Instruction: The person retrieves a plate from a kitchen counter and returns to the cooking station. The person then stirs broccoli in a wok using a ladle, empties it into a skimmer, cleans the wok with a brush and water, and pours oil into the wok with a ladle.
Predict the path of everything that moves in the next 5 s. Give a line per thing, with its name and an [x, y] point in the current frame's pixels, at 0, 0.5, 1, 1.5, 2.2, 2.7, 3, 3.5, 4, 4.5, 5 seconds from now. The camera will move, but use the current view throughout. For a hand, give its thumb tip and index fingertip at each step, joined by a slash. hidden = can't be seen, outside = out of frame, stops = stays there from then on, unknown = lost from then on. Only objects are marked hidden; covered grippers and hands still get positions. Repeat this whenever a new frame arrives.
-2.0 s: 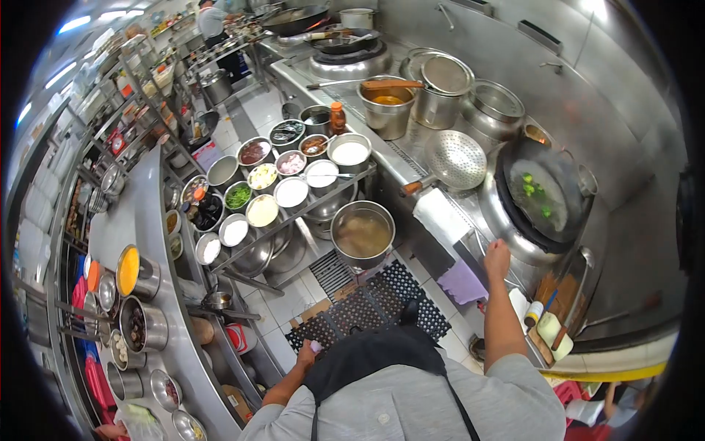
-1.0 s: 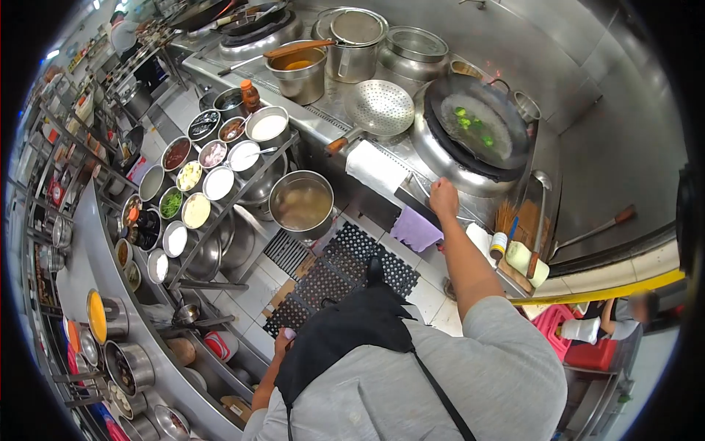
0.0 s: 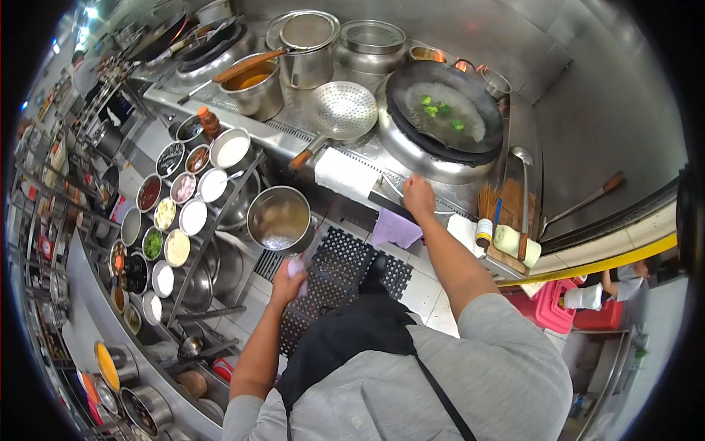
small purple cloth: [297, 272] [423, 155] [431, 153] [431, 153] [356, 165] [354, 169] [359, 170] [363, 172] [355, 171] stops
steel ladle with wooden handle: [525, 202] [525, 202] [527, 189] [477, 132] [476, 143] [462, 133] [470, 127] [466, 144] [476, 144] [473, 150] [471, 151]
left hand: [304, 276]/[298, 265] [428, 161]/[429, 141] [433, 156]/[439, 139] [429, 155]/[436, 139] [369, 148]/[365, 151] [365, 152]/[361, 153] [369, 157]/[361, 149] [371, 158]/[361, 138] [442, 144]/[446, 136] [438, 152]/[443, 143] [437, 154]/[442, 146]
right hand: [410, 180]/[412, 183] [490, 181]/[494, 178] [524, 206]/[527, 201] [485, 151]/[482, 142] [476, 160]/[477, 150] [461, 144]/[464, 137] [466, 137]/[468, 129] [469, 157]/[470, 144] [474, 159]/[478, 149] [468, 166]/[478, 154] [467, 165]/[475, 156]

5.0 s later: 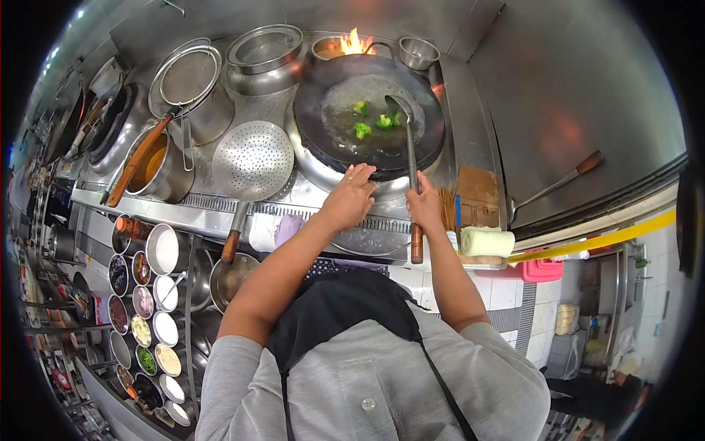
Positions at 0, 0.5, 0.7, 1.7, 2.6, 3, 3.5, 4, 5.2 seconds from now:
steel ladle with wooden handle: [412, 165] [400, 160] [404, 146] [401, 170] [398, 167] [428, 159] [440, 153] [441, 166] [420, 159]
green broccoli florets: [373, 119] [350, 131] [357, 121] [360, 121] [365, 120] [372, 118] [375, 118] stops
left hand: [371, 199]/[375, 184] [324, 249]/[330, 236] [299, 275]/[303, 266] [271, 307]/[273, 308] [274, 326]/[275, 326] [292, 332]/[295, 336] [272, 236]/[263, 231] [287, 228]/[272, 223] [298, 229]/[287, 226]
right hand: [411, 190]/[418, 172] [407, 186]/[408, 164] [406, 172]/[410, 150] [401, 200]/[410, 179] [411, 193]/[409, 170] [436, 182]/[436, 161] [451, 186]/[449, 162] [447, 193]/[447, 171] [420, 189]/[426, 169]

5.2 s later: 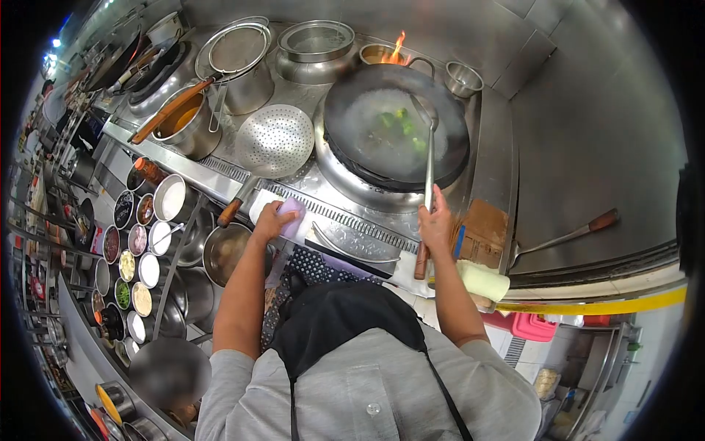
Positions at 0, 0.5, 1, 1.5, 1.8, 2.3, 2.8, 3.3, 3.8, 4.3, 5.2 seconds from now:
small purple cloth: [291, 216] [297, 217] [244, 284] [218, 344] [213, 332] [270, 230] [354, 181] [365, 180] stops
steel ladle with wooden handle: [430, 176] [419, 180] [418, 180] [420, 181] [427, 175] [427, 164] [414, 164] [428, 173] [419, 176] stops
green broccoli florets: [403, 125] [403, 125] [403, 125] [403, 125] [403, 125] [396, 129] [417, 143] [395, 124] [385, 126] stops
left hand: [296, 214]/[288, 209] [301, 221]/[290, 206] [235, 278]/[247, 271] [203, 340]/[217, 334] [208, 327]/[214, 319] [270, 222]/[274, 215] [347, 150]/[356, 164] [374, 167]/[373, 170] stops
right hand: [422, 207]/[433, 188] [412, 215]/[424, 194] [409, 213]/[423, 193] [409, 205]/[422, 188] [415, 204]/[427, 187] [423, 185]/[431, 162] [421, 193]/[423, 168] [424, 206]/[436, 182] [405, 210]/[424, 189] stops

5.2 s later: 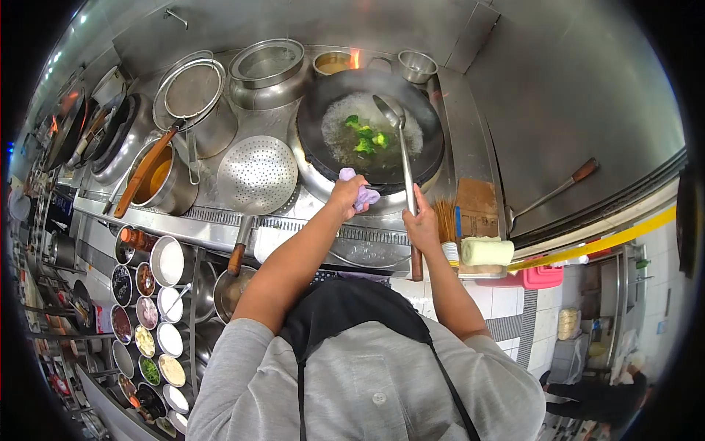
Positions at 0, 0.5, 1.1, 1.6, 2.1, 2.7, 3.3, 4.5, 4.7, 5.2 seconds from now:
small purple cloth: [360, 192] [360, 192] [310, 215] [287, 231] [288, 230] [338, 199] [361, 192] [362, 193] [350, 199] [327, 218]
steel ladle with wooden handle: [408, 176] [406, 180] [387, 160] [405, 161] [408, 168] [396, 171] [441, 162] [456, 133] [462, 106] [433, 86]
large black wok: [370, 130] [370, 130] [370, 130] [370, 130] [370, 130] [370, 130] [372, 129] [371, 131] [372, 131] [371, 148]
green broccoli florets: [366, 135] [366, 135] [363, 133] [362, 131] [365, 130] [372, 134] [369, 128] [369, 128] [369, 128] [349, 146]
left hand: [366, 181]/[364, 183] [367, 181]/[365, 182] [311, 198]/[312, 203] [286, 219]/[289, 217] [286, 219]/[289, 218] [333, 180]/[338, 185] [367, 178]/[368, 182] [362, 181]/[362, 180] [353, 188]/[353, 187] [332, 209]/[334, 207]
right hand: [408, 211]/[417, 187] [406, 215]/[415, 190] [394, 187]/[395, 162] [403, 195]/[413, 173] [406, 200]/[416, 178] [405, 202]/[408, 176] [442, 198]/[449, 173] [459, 169]/[461, 144] [473, 140]/[474, 112] [463, 101]/[446, 83]

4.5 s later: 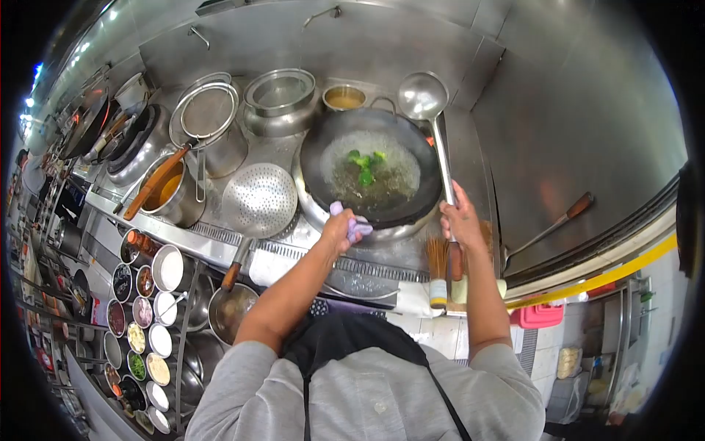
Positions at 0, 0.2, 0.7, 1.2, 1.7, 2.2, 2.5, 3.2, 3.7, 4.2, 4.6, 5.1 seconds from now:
small purple cloth: [352, 226] [340, 231] [315, 247] [303, 268] [288, 270] [281, 260] [285, 254] [351, 234] [337, 234] [286, 259] stops
steel ladle with wooden handle: [445, 171] [450, 144] [417, 123] [370, 105] [342, 95] [316, 79] [291, 68] [442, 109] [384, 105] [300, 104] [309, 100] [407, 163]
large black wok: [370, 166] [370, 167] [367, 183] [355, 189] [348, 185] [345, 167] [348, 152] [373, 168] stops
green broccoli florets: [366, 165] [366, 165] [346, 181] [317, 181] [296, 182] [270, 194] [267, 204] stops
left hand: [354, 214]/[354, 214] [344, 221]/[344, 220] [320, 239]/[323, 238] [306, 262]/[312, 258] [288, 261]/[296, 258] [279, 250]/[294, 251] [283, 246]/[303, 246] [353, 225]/[355, 225] [335, 218]/[340, 222] [291, 257]/[284, 254] stops
right hand: [445, 207]/[450, 183] [462, 178]/[464, 151] [453, 139]/[438, 122] [435, 123]/[404, 99] [406, 100]/[370, 84] [367, 71]/[336, 63] [344, 54]/[313, 49] [459, 133]/[456, 113] [390, 121]/[389, 113] [298, 113]/[303, 111] [312, 104]/[315, 106] [420, 177]/[414, 170]

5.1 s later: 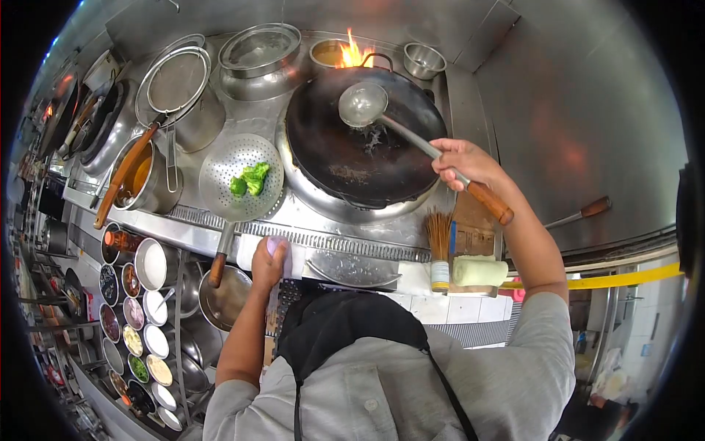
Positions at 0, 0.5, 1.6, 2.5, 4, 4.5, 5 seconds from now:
small purple cloth: [278, 249] [281, 254] [276, 252] [278, 248] [358, 210] [327, 211] [308, 199]
steel ladle with wooden handle: [424, 147] [489, 196] [482, 208] stops
bamboo wok brush: [439, 251] [439, 251] [404, 178] [369, 180] [411, 148] [378, 192] [423, 254]
left hand: [283, 244]/[277, 242] [285, 245]/[281, 244] [281, 248]/[275, 242] [284, 242]/[278, 240] [364, 192]/[366, 197] [331, 203]/[329, 196] [316, 194]/[312, 174]
right hand: [436, 162]/[427, 150] [486, 227]/[496, 207] [421, 212]/[419, 179] [399, 196]/[386, 169] [425, 161]/[414, 140] [409, 207]/[396, 182] [434, 258]/[430, 252]

